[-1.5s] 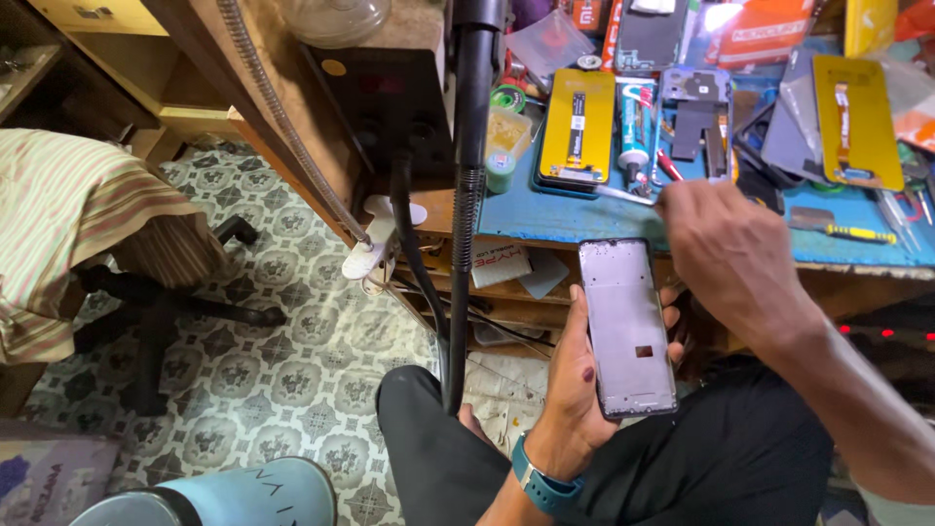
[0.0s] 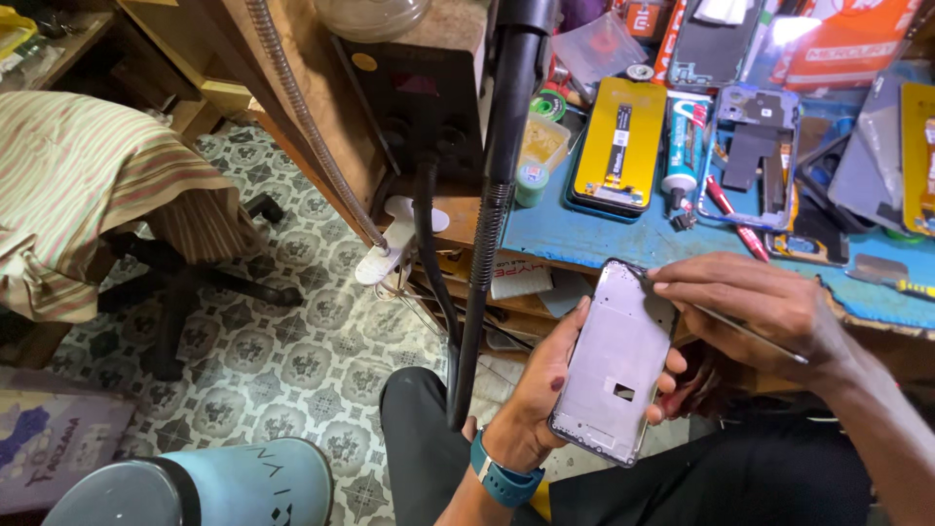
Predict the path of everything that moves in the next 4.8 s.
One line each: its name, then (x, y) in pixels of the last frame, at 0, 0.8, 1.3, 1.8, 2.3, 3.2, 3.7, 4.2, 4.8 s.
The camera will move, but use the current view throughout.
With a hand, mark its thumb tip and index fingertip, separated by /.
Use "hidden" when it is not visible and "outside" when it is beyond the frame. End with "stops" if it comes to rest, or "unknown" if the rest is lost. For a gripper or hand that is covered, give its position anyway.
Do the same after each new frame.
silver phone frame with black rim: (614, 361) (610, 358) (614, 357) (618, 360) (611, 354) (604, 353) (644, 366) (661, 378) (658, 375)
thin metal scraping tool: (726, 319) (693, 313) (677, 336) (717, 276) (717, 311) (646, 338) (781, 340) (653, 379) (647, 385)
left hand: (578, 296)/(659, 323) (573, 294)/(653, 323) (578, 297)/(644, 312) (584, 297)/(660, 346) (580, 290)/(647, 331) (571, 292)/(632, 296) (600, 312)/(682, 321) (610, 333)/(687, 331) (612, 324)/(695, 329)
right hand: (688, 308)/(665, 284) (663, 312)/(635, 277) (646, 325)/(624, 295) (665, 278)/(650, 256) (678, 302)/(656, 277) (618, 329)/(600, 308) (726, 305)/(740, 275) (641, 356)/(637, 323) (637, 357)/(629, 321)

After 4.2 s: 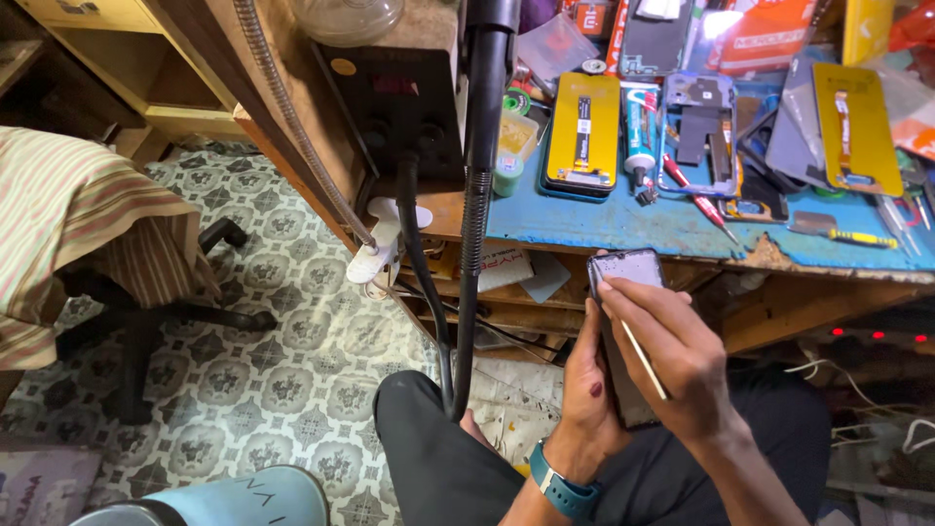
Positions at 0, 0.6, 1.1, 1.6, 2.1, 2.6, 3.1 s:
thin metal scraping tool: (630, 335) (625, 342) (640, 335) (678, 328) (674, 327) (668, 334) (692, 324)
right hand: (617, 316)/(610, 286) (613, 319)/(603, 286) (632, 309)/(625, 280) (663, 303)/(656, 275) (663, 302)/(657, 271) (663, 300)/(662, 270) (672, 298)/(672, 270)

